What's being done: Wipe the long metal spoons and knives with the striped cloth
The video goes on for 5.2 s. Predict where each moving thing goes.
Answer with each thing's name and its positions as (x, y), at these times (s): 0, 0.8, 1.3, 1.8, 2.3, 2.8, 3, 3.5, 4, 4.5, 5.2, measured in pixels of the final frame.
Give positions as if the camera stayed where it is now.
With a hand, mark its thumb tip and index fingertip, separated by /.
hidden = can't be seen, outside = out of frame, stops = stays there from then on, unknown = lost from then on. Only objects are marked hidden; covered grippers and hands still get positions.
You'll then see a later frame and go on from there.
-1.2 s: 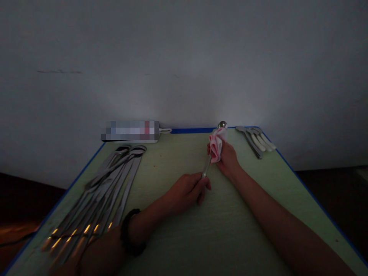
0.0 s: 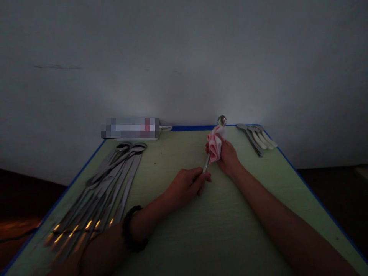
pink and white striped cloth: (215, 143) (218, 143) (215, 143) (208, 147) (204, 152) (208, 170) (216, 170) (240, 162) (222, 166) (228, 173) (228, 173)
long metal spoon: (210, 155) (213, 152) (213, 148) (209, 142) (203, 143) (195, 161) (191, 159) (182, 150) (194, 153) (245, 128) (245, 139)
left hand: (208, 175)/(209, 185) (208, 176)/(210, 183) (205, 170)/(209, 178) (205, 169)/(208, 176) (197, 160)/(195, 170) (191, 152)/(196, 159) (186, 151)/(190, 156) (175, 147)/(181, 150) (189, 151)/(194, 153) (206, 174)/(213, 166) (206, 183)/(216, 174)
right hand: (216, 134)/(210, 139) (218, 135)/(213, 138) (216, 135)/(210, 139) (211, 138)/(202, 143) (202, 147)/(203, 155) (203, 171)/(203, 175) (212, 172)/(212, 176) (231, 164)/(238, 167) (210, 156)/(208, 161) (246, 136)/(242, 142) (246, 141)/(238, 137)

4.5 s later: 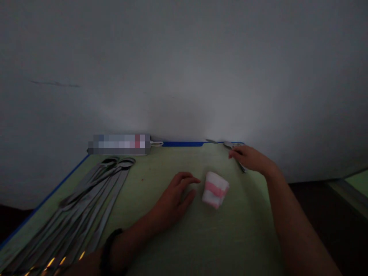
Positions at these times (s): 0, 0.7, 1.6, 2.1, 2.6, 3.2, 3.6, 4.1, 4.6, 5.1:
pink and white striped cloth: (215, 190) (215, 190) (215, 190) (193, 197) (189, 189) (188, 181) (181, 177) (200, 171) (199, 160) (186, 164)
long metal spoon: (230, 147) (231, 156) (229, 160) stops
long metal spoon with round bowl: (97, 182) (97, 182) (97, 182) (94, 184) (92, 186) (139, 195) (162, 190) (169, 185) (167, 186) (174, 185)
left hand: (194, 192)/(201, 183) (194, 201)/(204, 191) (194, 200)/(202, 193) (131, 174)/(129, 172) (112, 182)/(112, 182) (154, 186)/(147, 193) (171, 183)/(169, 183) (175, 181)/(174, 192) (172, 181)/(174, 191) (177, 185)/(180, 194)
right hand: (231, 154)/(228, 159) (232, 158)/(225, 154) (219, 161)/(218, 158) (184, 177)/(186, 178) (183, 169)/(182, 171) (196, 166)/(190, 165) (194, 183)/(187, 172) (207, 164)/(209, 167) (205, 162)/(207, 162) (193, 166)/(189, 168)

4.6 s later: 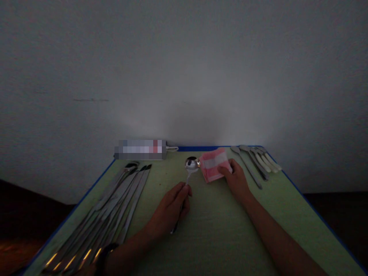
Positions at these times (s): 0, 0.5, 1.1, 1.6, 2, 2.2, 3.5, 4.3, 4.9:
pink and white striped cloth: (214, 165) (203, 169) (205, 175) (205, 176) (205, 177) (205, 177) (207, 173) (215, 169) (212, 170)
long metal spoon with round bowl: (185, 192) (191, 191) (194, 194) (194, 191) (196, 193) (196, 193) (200, 194) (208, 193) (207, 190)
left hand: (189, 187)/(191, 197) (194, 191)/(197, 200) (196, 196)/(197, 207) (196, 192)/(199, 201) (197, 197)/(197, 204) (197, 198)/(198, 205) (199, 209)/(204, 214) (206, 225)/(211, 222) (206, 221)/(211, 217)
right hand: (221, 167)/(223, 168) (210, 172)/(205, 173) (206, 169)/(201, 173) unknown

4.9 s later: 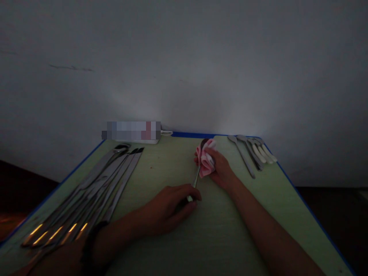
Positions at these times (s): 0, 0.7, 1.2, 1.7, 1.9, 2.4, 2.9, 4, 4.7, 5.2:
pink and white striped cloth: (205, 157) (215, 154) (204, 160) (210, 157) (212, 160) (212, 157) (210, 158) (197, 159) (199, 153) (209, 153)
long metal spoon with round bowl: (197, 176) (200, 178) (193, 179) (195, 170) (196, 174) (198, 177) (196, 175) (189, 177) (188, 175) (190, 178)
left hand: (195, 206)/(200, 202) (195, 208)/(196, 212) (196, 206)/(185, 218) (190, 189)/(196, 186) (191, 186)/(193, 174) (195, 193)/(191, 201) (193, 191)/(189, 200) (191, 186)/(191, 185) (189, 183)/(191, 181) (189, 188)/(195, 181)
right hand: (206, 149)/(200, 149) (227, 142)/(214, 142) (201, 153)/(200, 154) (213, 147)/(210, 147) (213, 153)/(212, 148) (217, 147)/(211, 146) (218, 149)/(213, 143) (205, 158)/(198, 153) (210, 152)/(210, 148) (220, 146)/(216, 141)

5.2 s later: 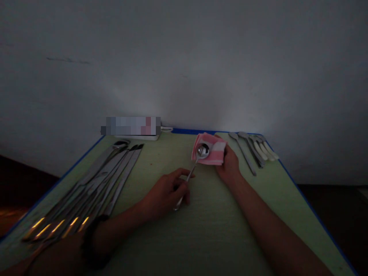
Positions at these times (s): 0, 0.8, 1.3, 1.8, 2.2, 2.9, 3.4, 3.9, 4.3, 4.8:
pink and white striped cloth: (209, 150) (203, 155) (204, 156) (204, 157) (204, 157) (198, 163) (199, 160) (208, 155) (205, 157) (199, 160)
left hand: (189, 185)/(194, 177) (190, 183)/(197, 175) (191, 184)/(198, 181) (191, 184)/(198, 183) (191, 184)/(197, 181) (189, 179)/(191, 178) (190, 182)/(191, 182) (191, 182)/(193, 187) (190, 184)/(193, 185) (189, 182)/(191, 184)
right hand: (221, 142)/(217, 137) (202, 152)/(199, 147) (204, 148)/(197, 148) (202, 153)/(198, 149) (204, 148)/(197, 148) (197, 154)/(188, 162) (203, 148)/(193, 153) (216, 144)/(204, 147) (207, 146)/(199, 154) (201, 150)/(193, 155)

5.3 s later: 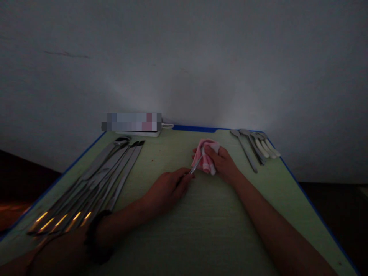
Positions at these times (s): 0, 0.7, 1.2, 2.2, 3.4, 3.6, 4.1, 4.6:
long metal spoon with round bowl: (192, 172) (196, 174) (201, 170) (199, 169) (194, 168) (194, 169) (195, 175) (197, 179)
left hand: (192, 177)/(193, 183) (196, 192)/(199, 185) (195, 189)/(197, 195) (192, 186)/(180, 197) (192, 180)/(197, 180) (192, 181)/(196, 182) (196, 189)/(196, 191) (197, 194)/(193, 198)
right hand: (208, 146)/(199, 146) (211, 143)/(201, 148) (216, 141)/(209, 145) (217, 143)/(203, 145) (210, 148)/(206, 140) (208, 148)/(206, 141) (211, 143)/(202, 144) (204, 149)/(202, 147)

